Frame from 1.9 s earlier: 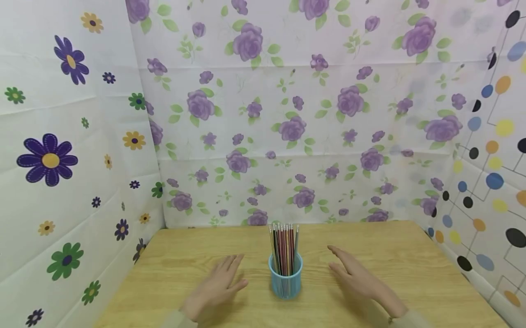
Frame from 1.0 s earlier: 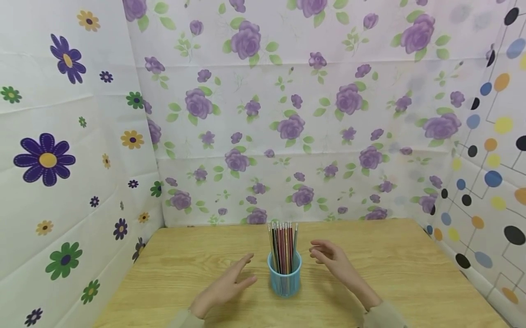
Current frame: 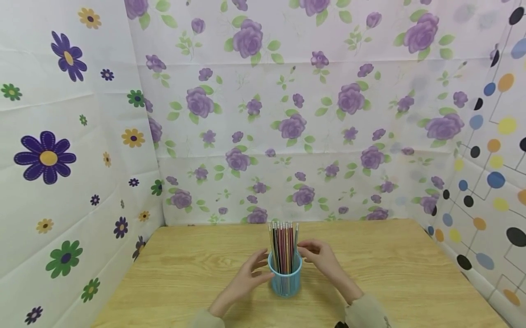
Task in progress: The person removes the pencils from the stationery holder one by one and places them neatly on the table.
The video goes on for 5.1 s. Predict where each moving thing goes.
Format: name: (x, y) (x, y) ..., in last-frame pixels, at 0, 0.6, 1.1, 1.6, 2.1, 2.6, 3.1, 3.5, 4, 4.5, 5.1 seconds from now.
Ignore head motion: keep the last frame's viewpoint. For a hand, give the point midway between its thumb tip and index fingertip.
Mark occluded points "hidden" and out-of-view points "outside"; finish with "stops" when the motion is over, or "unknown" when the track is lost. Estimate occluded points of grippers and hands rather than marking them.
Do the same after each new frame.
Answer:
teal pencil: (295, 251) (295, 253) (295, 253) (296, 251) (298, 240) (300, 235) (307, 228) (313, 229) (317, 237) (316, 248) (314, 257)
left hand: (266, 257) (275, 256) stops
right hand: (294, 245) (290, 245) (291, 242) (292, 237) (295, 230) (297, 224) (304, 215) (309, 216) (311, 224) (310, 233) (308, 240)

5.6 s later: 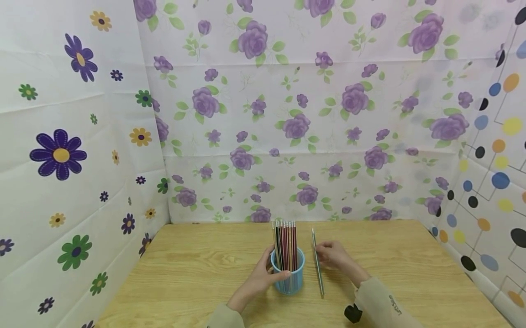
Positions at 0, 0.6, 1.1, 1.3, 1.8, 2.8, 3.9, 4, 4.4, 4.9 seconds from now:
teal pencil: (317, 262) (319, 268) (320, 272) (319, 273) stops
red and black striped pencil: hidden hidden hidden hidden hidden (295, 252) (297, 252) (297, 250) (299, 243) (302, 239)
right hand: (312, 247) (312, 254) (315, 257) (316, 258) (314, 253) (291, 240) (293, 239) (293, 237) (295, 232) (299, 227)

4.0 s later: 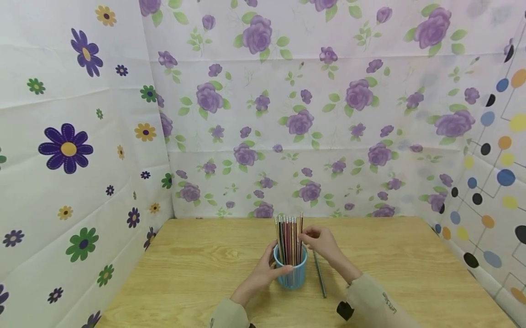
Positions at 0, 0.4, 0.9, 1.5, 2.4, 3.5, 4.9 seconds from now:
red and black striped pencil: (300, 246) (301, 239) (305, 235) (308, 229) (317, 223) (325, 234) (326, 259)
right hand: (296, 233) (298, 228) (302, 223) (307, 217) (316, 210) (322, 222) (319, 244)

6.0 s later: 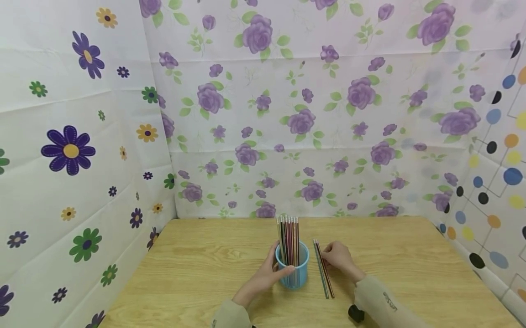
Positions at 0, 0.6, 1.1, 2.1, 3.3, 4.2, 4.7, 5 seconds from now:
red striped pencil: hidden hidden hidden (297, 249) (298, 248) (307, 233) (311, 229) (314, 227)
right hand: (319, 253) (316, 241) (302, 233) (293, 233) (293, 231) (303, 220) (309, 214) (314, 211)

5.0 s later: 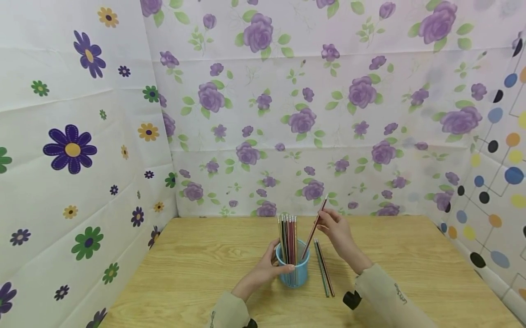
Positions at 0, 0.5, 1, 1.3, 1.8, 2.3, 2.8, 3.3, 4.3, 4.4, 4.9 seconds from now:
red striped pencil: (315, 226) (322, 229) (327, 236) (328, 242) (331, 249) (333, 262) (334, 267) (332, 268) stops
right hand: (314, 210) (320, 213) (321, 219) (321, 222) (322, 231) (324, 244) (325, 250) (323, 252) (323, 242) (319, 239) (303, 232)

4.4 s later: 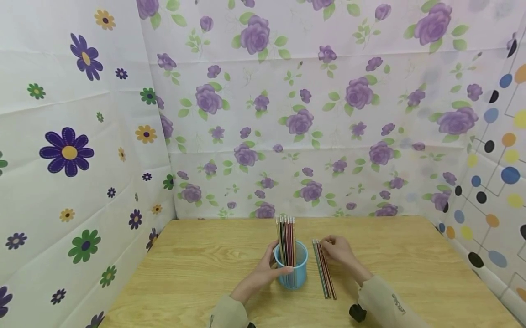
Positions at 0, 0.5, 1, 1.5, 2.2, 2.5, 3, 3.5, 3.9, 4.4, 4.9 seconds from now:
yellow pencil: hidden hidden hidden (295, 249) (295, 248) (296, 247) (301, 240) (304, 235) (309, 231) (314, 228) (322, 227)
right hand: (317, 240) (301, 233) (292, 235) (288, 234) (288, 234) (291, 231) (296, 225) (300, 219) (305, 214) (312, 211) (317, 213)

